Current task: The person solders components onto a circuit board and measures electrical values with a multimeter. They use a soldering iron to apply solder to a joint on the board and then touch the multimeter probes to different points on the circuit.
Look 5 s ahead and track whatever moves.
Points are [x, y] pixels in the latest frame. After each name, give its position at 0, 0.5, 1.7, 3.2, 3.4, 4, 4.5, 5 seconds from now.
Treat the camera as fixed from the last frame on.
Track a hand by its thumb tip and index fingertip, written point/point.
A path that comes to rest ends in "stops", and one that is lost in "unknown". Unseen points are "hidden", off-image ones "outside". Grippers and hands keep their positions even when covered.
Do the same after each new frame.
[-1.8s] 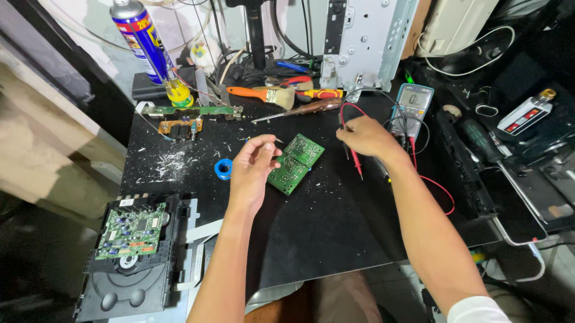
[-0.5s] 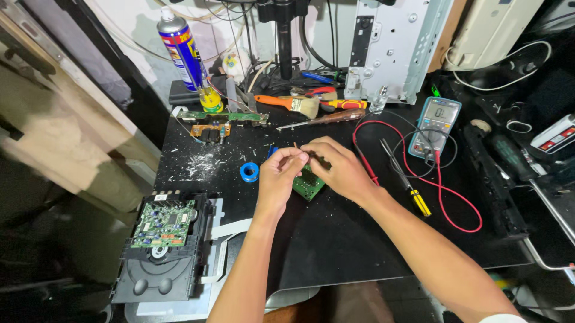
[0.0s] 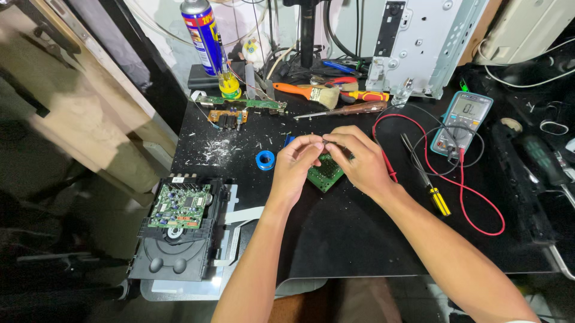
green and tan circuit board: [327, 171] [327, 171] [327, 171] [342, 157] [344, 156] [321, 130] [311, 128] [308, 125]
tiny electronic component: [323, 142] [323, 142] [325, 140] [357, 117] [368, 110] [342, 137] [335, 135] [333, 136]
left hand: [319, 146]/[322, 140] [320, 147]/[322, 145] [320, 144]/[322, 138] [345, 166]/[330, 138] [350, 180]/[335, 144] [296, 130]/[327, 126] [283, 127]/[320, 117] [280, 127]/[318, 117]
right hand: [328, 148]/[329, 136] [327, 151]/[328, 140] [330, 147]/[329, 138] [362, 122]/[358, 116] [375, 115]/[370, 109] [351, 138]/[352, 132] [341, 141]/[344, 131] [339, 140]/[344, 133]

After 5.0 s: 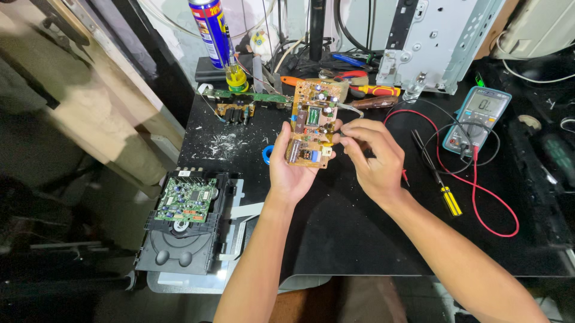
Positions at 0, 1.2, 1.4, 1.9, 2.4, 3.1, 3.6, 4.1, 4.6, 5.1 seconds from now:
green and tan circuit board: [313, 123] [316, 124] [314, 126] [314, 132] [318, 134] [307, 135] [307, 133] [305, 133] stops
metal tweezers: [423, 153] [423, 153] [423, 153] [423, 153] [423, 153] [423, 153] hidden hidden hidden [369, 125]
left hand: [283, 124]/[322, 115] [288, 125]/[319, 117] [288, 125]/[320, 115] [293, 129]/[320, 118] [337, 144]/[326, 129] [329, 140]/[328, 134] [328, 138]/[325, 131] [324, 137]/[321, 128] stops
right hand: [344, 138]/[349, 131] [343, 138]/[342, 129] [342, 139]/[343, 129] [337, 144]/[343, 136] [342, 140]/[342, 142] [361, 131]/[363, 127] [412, 147]/[421, 138] [415, 145]/[419, 139] [405, 141]/[410, 135] [370, 125]/[367, 122]

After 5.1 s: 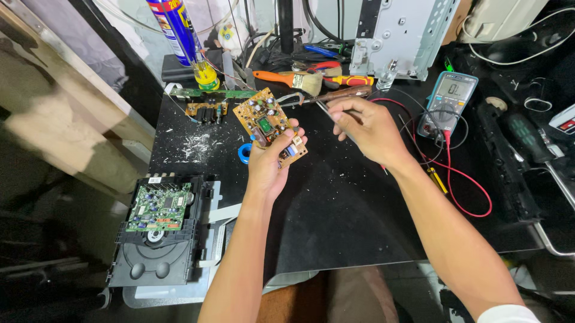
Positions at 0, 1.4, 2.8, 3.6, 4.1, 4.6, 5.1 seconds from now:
green and tan circuit board: [269, 127] [272, 130] [291, 141] [293, 133] stops
metal tweezers: [334, 116] [322, 137] [319, 150] [316, 142] stops
left hand: [289, 131]/[288, 120] [292, 136]/[293, 126] [265, 125]/[301, 128] [272, 130]/[299, 125] [295, 151]/[296, 127] stops
right hand: [336, 116]/[333, 113] [331, 137]/[325, 134] [326, 151]/[324, 148] [327, 140]/[344, 133] stops

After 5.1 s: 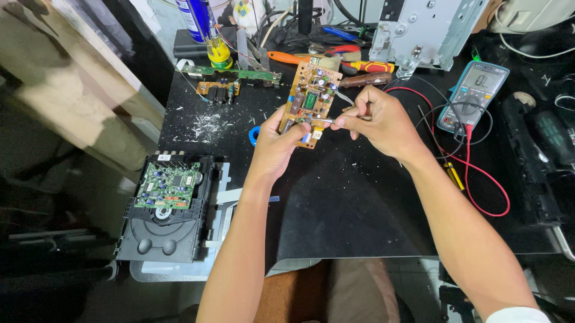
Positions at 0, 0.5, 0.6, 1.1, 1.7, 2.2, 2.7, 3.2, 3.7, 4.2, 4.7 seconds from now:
green and tan circuit board: [308, 107] [306, 105] [306, 104] [304, 108] [306, 111] [304, 106] [305, 97] [312, 97] stops
metal tweezers: [332, 121] [332, 120] [331, 119] [330, 123] [331, 115] [332, 120] [352, 112] stops
tiny electronic component: hidden hidden hidden hidden hidden [310, 109] [322, 118] stops
left hand: [307, 126]/[307, 106] [306, 125]/[305, 101] [302, 124]/[301, 98] [304, 125]/[300, 104] [305, 120]/[290, 98] [308, 116]/[310, 106] [319, 124]/[314, 113] [326, 130]/[321, 116] stops
right hand: [342, 117]/[361, 112] [340, 115]/[358, 111] [341, 114]/[360, 111] [337, 120]/[354, 117] [340, 114]/[352, 110] [338, 120]/[325, 114] [333, 119]/[327, 117] [329, 119]/[332, 131] stops

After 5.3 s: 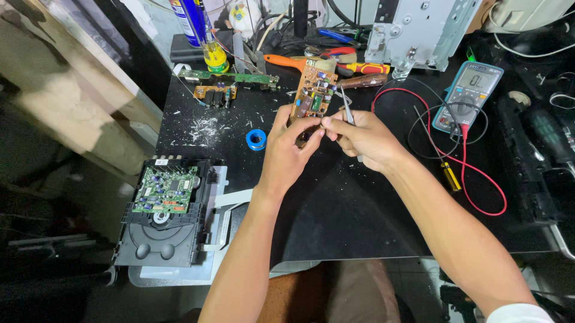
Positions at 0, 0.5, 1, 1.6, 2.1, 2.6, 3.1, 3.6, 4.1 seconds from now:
green and tan circuit board: [312, 103] [313, 103] [307, 103] [302, 105] [301, 105] [296, 103] [297, 104] stops
metal tweezers: [349, 117] [349, 117] [349, 116] [348, 114] [340, 113] [333, 125] stops
tiny electronic component: [322, 122] [322, 123] [321, 123] [320, 120] [316, 120] [309, 119] [310, 123] stops
left hand: [322, 134]/[318, 118] [323, 134]/[319, 120] [321, 130]/[315, 120] [317, 128]/[310, 118] [315, 125]/[311, 116] [309, 123]/[306, 117] [310, 126]/[307, 118] [314, 129]/[308, 120] [315, 127]/[309, 119]
right hand: [327, 121]/[333, 134] [327, 122]/[332, 137] [326, 118]/[330, 130] [330, 116]/[330, 126] [331, 118]/[333, 120] [328, 130]/[328, 119] stops

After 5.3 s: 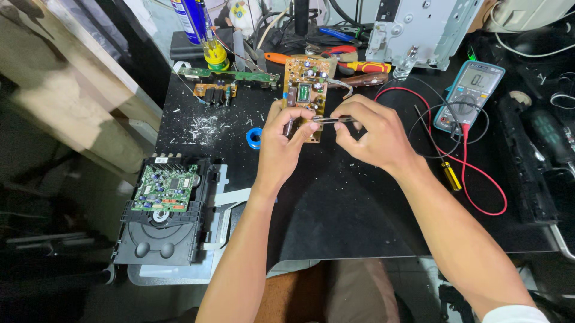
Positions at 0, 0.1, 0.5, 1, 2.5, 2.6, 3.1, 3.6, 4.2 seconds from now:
green and tan circuit board: [304, 99] [304, 98] [305, 99] [304, 97] [305, 98] [305, 97] [300, 97] [313, 107] [315, 114]
right hand: [338, 127]/[339, 115] [338, 129]/[337, 116] [334, 128]/[334, 118] [333, 127]/[334, 118] [330, 128]/[333, 119] [332, 128]/[333, 119] [337, 117]/[340, 105] [327, 124]/[330, 114] [331, 125]/[324, 108]

